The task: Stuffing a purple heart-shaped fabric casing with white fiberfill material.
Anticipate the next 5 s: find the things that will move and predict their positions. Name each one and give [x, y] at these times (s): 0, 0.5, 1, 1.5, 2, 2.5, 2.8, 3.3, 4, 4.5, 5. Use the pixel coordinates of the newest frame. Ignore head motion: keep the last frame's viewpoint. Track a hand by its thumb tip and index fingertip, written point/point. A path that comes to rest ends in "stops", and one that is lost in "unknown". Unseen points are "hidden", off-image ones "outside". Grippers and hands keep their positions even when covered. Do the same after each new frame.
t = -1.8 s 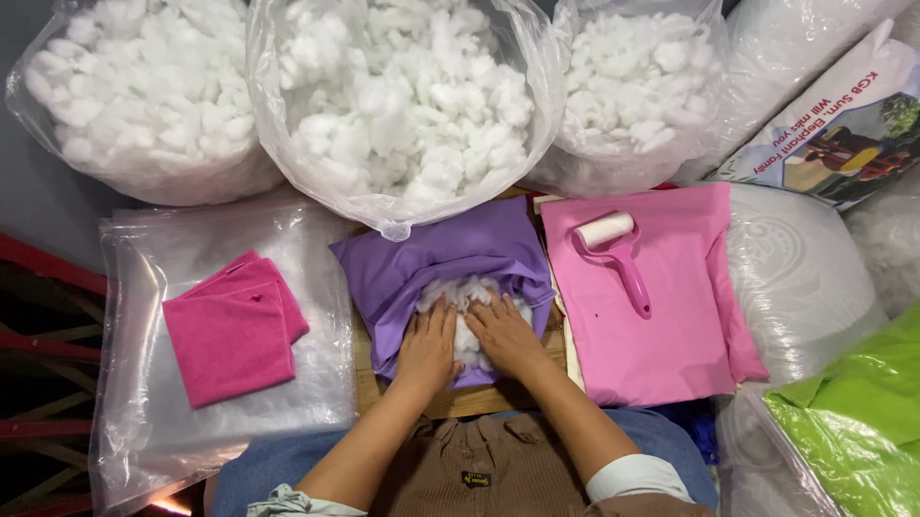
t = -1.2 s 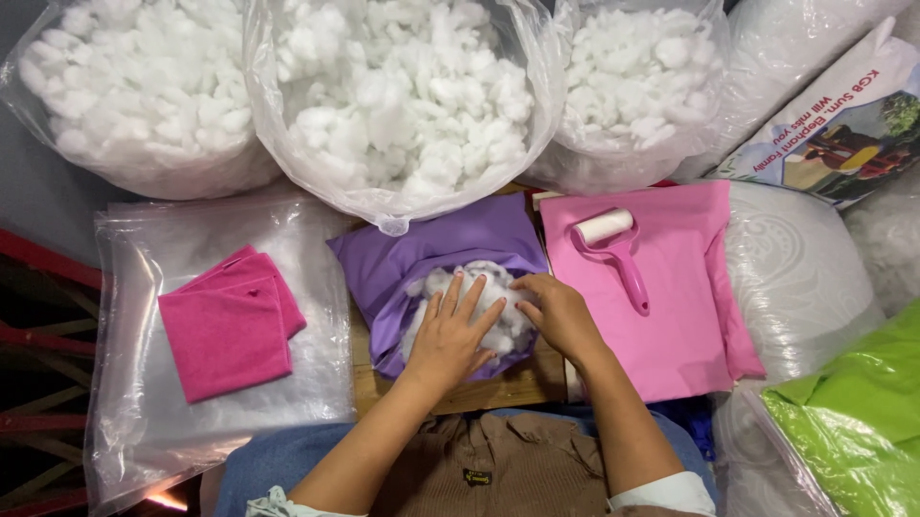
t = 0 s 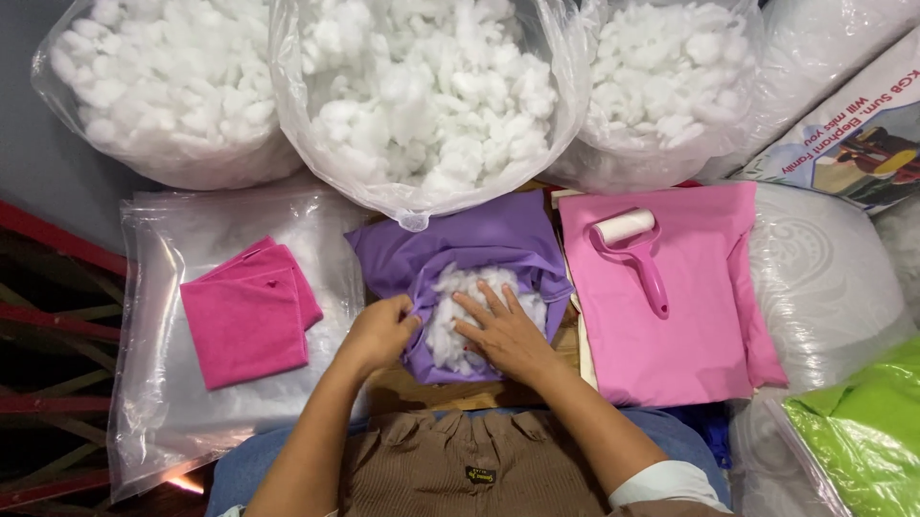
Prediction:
purple fabric cushion casing: [460, 279] [462, 279] [513, 276] [533, 292] [522, 285] [513, 281] [522, 300] [506, 296] [516, 403] [471, 309] [461, 323]
left hand: [418, 321]/[415, 321] [403, 297]/[401, 303] [360, 266]/[366, 253] [393, 277]/[388, 241] [389, 290]/[378, 233] [381, 288]/[384, 240] [336, 296]/[312, 247] [271, 295]/[266, 258] [333, 386]/[369, 335] [376, 393]/[381, 375] [385, 396]/[380, 393]
right hand: [467, 344]/[451, 319] [536, 310]/[553, 293] [683, 252]/[670, 223] [676, 276]/[711, 220] [661, 250]/[656, 221] [652, 254]/[658, 220] [707, 249]/[732, 230] [749, 250]/[753, 227] [695, 301]/[678, 261] [607, 353]/[586, 327] [561, 342]/[564, 332]

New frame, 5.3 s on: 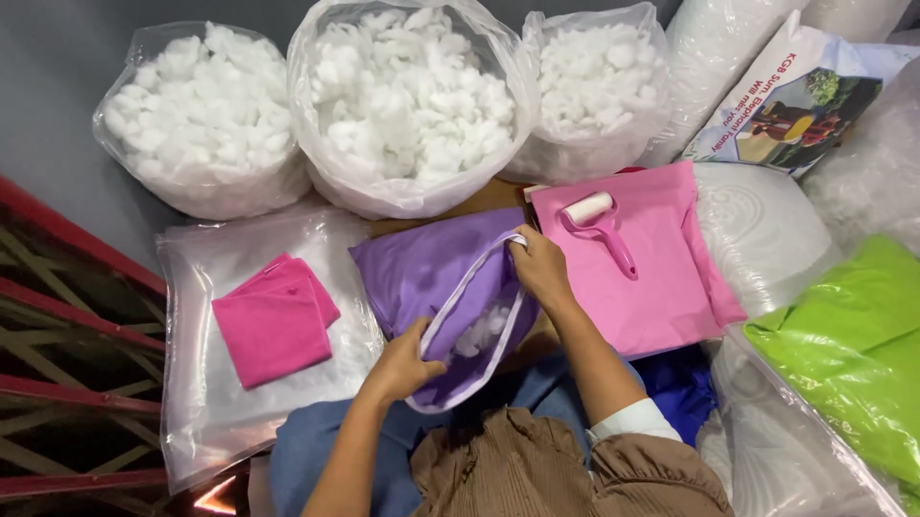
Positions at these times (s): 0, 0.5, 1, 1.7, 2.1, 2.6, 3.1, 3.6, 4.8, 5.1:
purple fabric cushion casing: [446, 299] [451, 275] [453, 273] [449, 274] [453, 273] [455, 276] [454, 272] [452, 280] stops
handful of white fiberfill: hidden hidden hidden hidden hidden hidden hidden hidden [426, 172] [436, 137]
left hand: [446, 370]/[440, 331] [402, 255]/[407, 256] [421, 287]/[421, 285] [408, 268]/[397, 235] [461, 283]/[451, 256] [452, 301]/[443, 272] [458, 289]/[454, 264] [385, 148]/[363, 121] [409, 198]/[413, 188] [418, 158]/[413, 144]
right hand: [511, 244]/[505, 240] [523, 232]/[523, 216] [497, 260]/[507, 227] [501, 252]/[497, 238] [467, 282]/[465, 249] [468, 291]/[467, 260] [469, 268]/[467, 246] [396, 145]/[376, 113] [446, 182]/[435, 170] [480, 129]/[470, 114]

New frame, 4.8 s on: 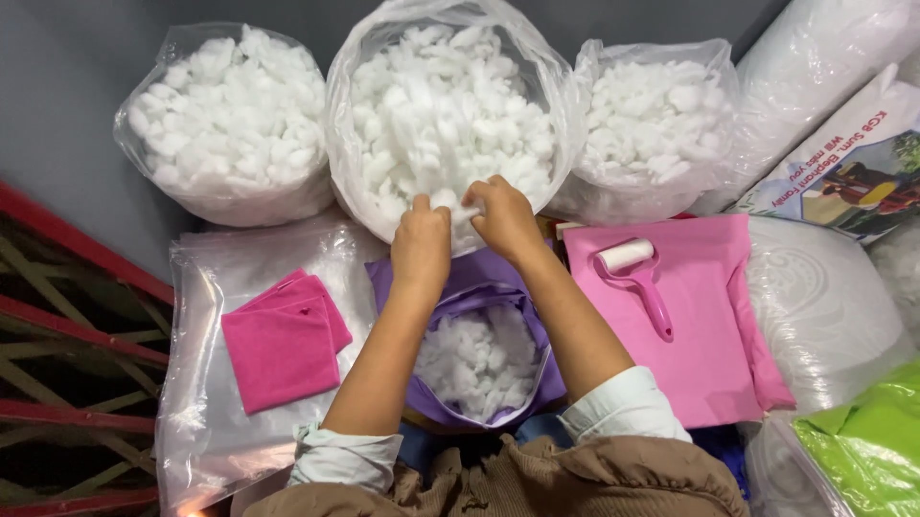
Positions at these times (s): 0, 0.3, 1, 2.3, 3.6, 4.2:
handful of white fiberfill: [457, 208] [473, 180] [480, 350] [476, 352] hidden hidden
left hand: [435, 235]/[440, 225] [449, 201]/[446, 185] [449, 369]/[455, 323] [459, 358]/[467, 323] [493, 373]/[480, 360] [451, 376]/[464, 351]
right hand: [477, 220]/[467, 206] [523, 176]/[514, 160] [493, 348]/[510, 301] [478, 367]/[472, 335] [545, 333]/[545, 325] [503, 365]/[500, 326]

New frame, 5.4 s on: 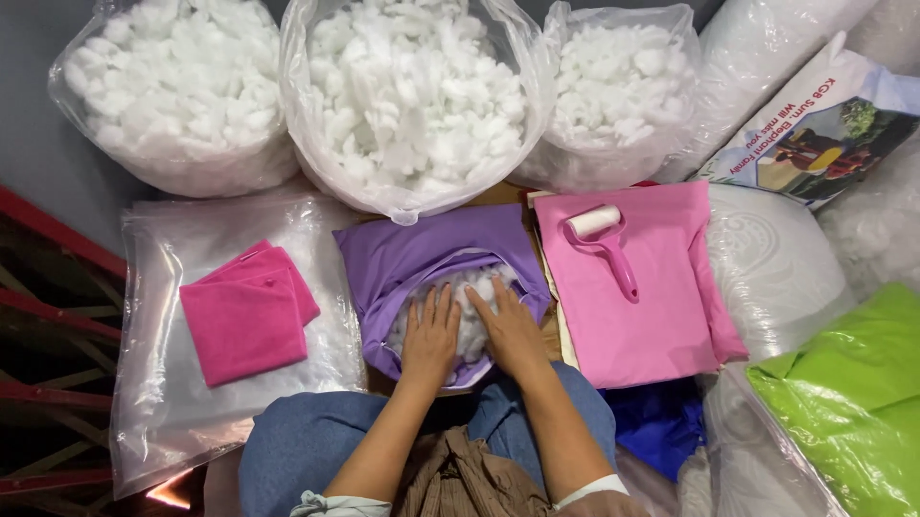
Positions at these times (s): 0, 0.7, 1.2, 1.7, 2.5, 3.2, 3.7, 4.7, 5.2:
handful of white fiberfill: hidden hidden hidden [413, 82] [448, 163] [496, 223] [460, 308] [456, 304] hidden
left hand: [455, 329]/[456, 302] [453, 354]/[448, 304] [398, 122]/[377, 63] [378, 82]/[384, 80] [437, 174]/[444, 140] [439, 302]/[432, 269] [436, 320]/[442, 307] [437, 323]/[452, 292] [460, 322]/[467, 291]
right hand: [495, 342]/[470, 291] [458, 314]/[462, 276] [407, 123]/[410, 49] [425, 74]/[417, 65] [458, 175]/[448, 123] [504, 239]/[508, 222] [483, 309]/[469, 288] [462, 318]/[454, 304] [475, 307]/[473, 272]

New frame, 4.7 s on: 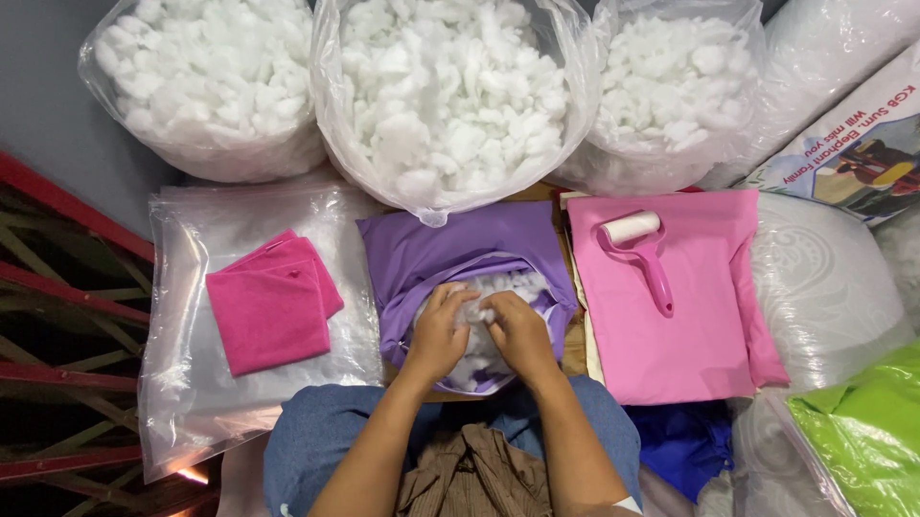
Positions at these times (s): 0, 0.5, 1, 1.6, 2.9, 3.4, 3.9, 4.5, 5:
handful of white fiberfill: hidden hidden hidden hidden [512, 119] [482, 314] hidden hidden hidden
left hand: [460, 327]/[477, 297] [484, 328]/[493, 296] [489, 323]/[486, 307] [471, 316]/[466, 280] [467, 141]/[482, 124] [464, 340]/[465, 301] [472, 352]/[472, 318] [477, 344]/[476, 324] [491, 339]/[484, 306]
right hand: [486, 324]/[478, 309] [500, 314]/[500, 277] [494, 317]/[491, 281] [477, 305]/[483, 270] [528, 131]/[499, 102] [505, 329]/[497, 283] [484, 341]/[475, 303] [490, 333]/[498, 288] [500, 298]/[506, 269]

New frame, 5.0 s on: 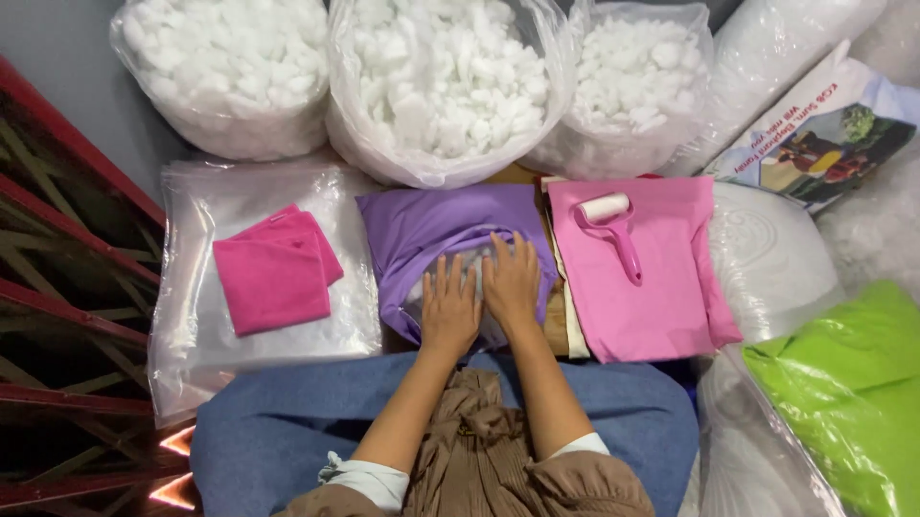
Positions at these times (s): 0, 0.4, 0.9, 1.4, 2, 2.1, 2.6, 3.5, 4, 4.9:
purple fabric cushion casing: [457, 258] [457, 258] [457, 258] [462, 253] [482, 242] [481, 244] [493, 249] [467, 249] [463, 255] [464, 262]
left hand: [480, 298]/[473, 268] [474, 324]/[459, 280] [480, 304]/[472, 274] [448, 311]/[445, 280] [376, 257]/[382, 231] [385, 261]/[386, 243] [403, 278]/[406, 252] [462, 288]/[466, 276] [473, 322]/[464, 307] [473, 246]/[467, 226]
right hand: [487, 261]/[493, 235] [464, 279]/[479, 246] [485, 289]/[483, 258] [512, 307]/[500, 266] [600, 234]/[592, 218] [608, 233]/[595, 218] [617, 233]/[603, 216] [579, 278]/[569, 269] [483, 302]/[485, 279] [478, 261]/[486, 239]

